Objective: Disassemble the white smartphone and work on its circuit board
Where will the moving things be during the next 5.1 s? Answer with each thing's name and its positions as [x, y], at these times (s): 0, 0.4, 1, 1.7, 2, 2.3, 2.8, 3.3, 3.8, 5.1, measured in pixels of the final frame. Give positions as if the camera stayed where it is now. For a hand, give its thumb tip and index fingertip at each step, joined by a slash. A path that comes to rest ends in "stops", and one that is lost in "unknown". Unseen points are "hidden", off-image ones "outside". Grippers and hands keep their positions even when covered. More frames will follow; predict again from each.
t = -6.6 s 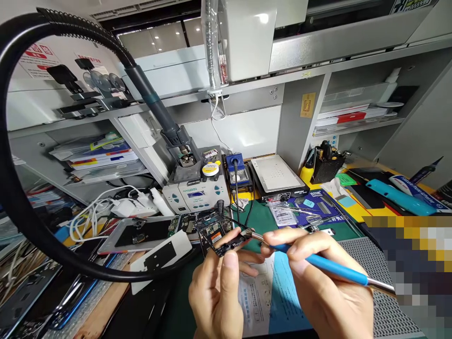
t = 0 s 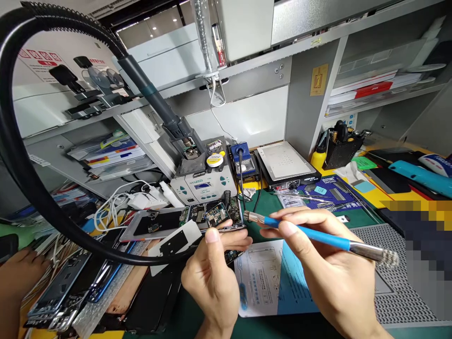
gray phone midframe: [220, 227] [221, 229] [219, 230] [209, 231] [209, 233] [209, 231] [205, 227] [206, 226] [209, 227] [213, 207]
blue-handled scraper brush: [318, 236] [311, 243] [309, 239] [308, 241] [310, 247] [314, 257] [307, 263] [306, 263] [309, 260] [320, 247]
left hand: [212, 233]/[238, 234] [214, 236]/[241, 238] [210, 238]/[238, 239] [204, 240]/[227, 232] [204, 243]/[227, 233] [207, 241]/[226, 227] [208, 239]/[227, 224] [214, 238]/[227, 225] [211, 240]/[228, 226] [219, 239]/[232, 216]
right hand: [282, 226]/[282, 227] [275, 232]/[276, 237] [271, 231]/[277, 234] [274, 239]/[283, 244] [274, 241]/[282, 246] [274, 250]/[279, 252] [269, 255]/[270, 258] [269, 257]/[269, 259] [269, 250]/[269, 250] [278, 236]/[285, 239]

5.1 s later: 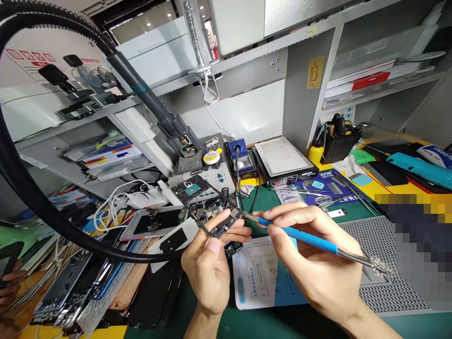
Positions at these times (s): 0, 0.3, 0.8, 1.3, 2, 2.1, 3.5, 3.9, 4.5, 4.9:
gray phone midframe: [208, 204] [209, 196] [220, 198] [215, 194] [215, 192] [206, 194] [172, 202] [157, 207] [176, 214] [176, 219]
blue-handled scraper brush: [311, 240] [315, 231] [308, 242] [308, 239] [303, 232] [304, 213] hidden [338, 207] stops
soldering iron: [237, 153] [237, 153] [237, 153] [237, 153] [237, 153] [237, 153] [237, 153] [249, 155] [273, 159] [274, 187]
left hand: [215, 236]/[228, 213] [227, 234]/[234, 211] [239, 227]/[241, 208] [238, 228]/[241, 210] [237, 227]/[239, 209] [231, 223]/[232, 208] [186, 222]/[192, 212] [174, 226]/[182, 214] [167, 222]/[190, 213] [163, 224]/[187, 223]
right hand: [272, 230]/[279, 233] [277, 220]/[282, 222] [271, 230]/[274, 229] [273, 230]/[273, 227] [273, 222]/[275, 223] [280, 208]/[283, 211] [258, 190]/[258, 198] unknown

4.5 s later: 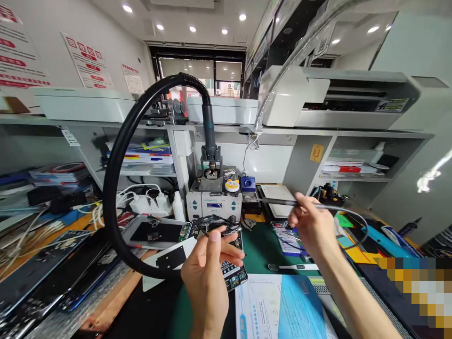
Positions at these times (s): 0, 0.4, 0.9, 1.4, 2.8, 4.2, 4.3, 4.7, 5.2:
gray phone midframe: [215, 226] [219, 231] [223, 235] [222, 233] [250, 218] [261, 211] stops
soldering iron: [286, 202] [291, 224] [289, 232] [287, 233] [307, 216] [325, 215] stops
left hand: [214, 230]/[222, 230] [214, 231]/[223, 237] [216, 236]/[221, 240] [215, 235]/[223, 239] [252, 244]/[253, 239] [256, 234]/[258, 233] stops
right hand: [296, 194]/[298, 203] [298, 218]/[295, 222] [294, 223]/[285, 229] [287, 222]/[282, 231] [305, 210]/[301, 216] [295, 220]/[298, 226] stops

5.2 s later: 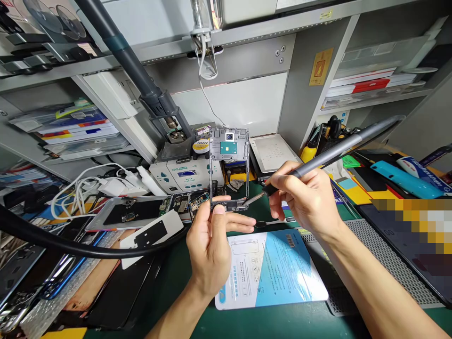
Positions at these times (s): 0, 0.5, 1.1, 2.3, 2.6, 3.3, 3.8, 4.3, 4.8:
gray phone midframe: [230, 170] [236, 169] [234, 169] [192, 165] [195, 165] [187, 183] [193, 189] [191, 192] [186, 208]
soldering iron: [315, 163] [316, 163] [317, 163] [235, 132] [234, 139] [231, 143] stops
left hand: [221, 204]/[229, 200] [224, 206]/[232, 202] [224, 207]/[232, 202] [184, 202]/[200, 196] [187, 201]/[203, 195] [179, 215]/[195, 200] [190, 213]/[206, 205] [182, 216]/[202, 206] [177, 219]/[199, 209]
right hand: [271, 180]/[276, 187] [271, 180]/[276, 187] [270, 180]/[276, 188] [226, 137]/[229, 132] [226, 143]/[228, 138] [283, 184]/[282, 196] [262, 184]/[267, 186] [284, 181]/[281, 184] [330, 150]/[329, 146]

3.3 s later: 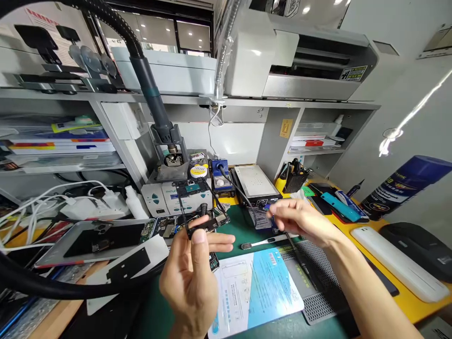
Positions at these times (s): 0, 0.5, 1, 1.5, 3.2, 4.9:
gray phone midframe: [200, 205] [206, 211] [206, 213] [203, 226] [206, 240] hidden
silver perforated tweezers: hidden hidden hidden [288, 197] [314, 217] [323, 223]
left hand: [196, 232]/[203, 220] [207, 231]/[214, 225] [202, 233]/[211, 225] [201, 234]/[210, 228] [228, 251]/[222, 233] unknown
right hand: [267, 208]/[265, 218] [248, 208]/[251, 210] [265, 206]/[262, 208] [297, 185]/[296, 183] [292, 222]/[293, 217] [302, 224]/[302, 225]

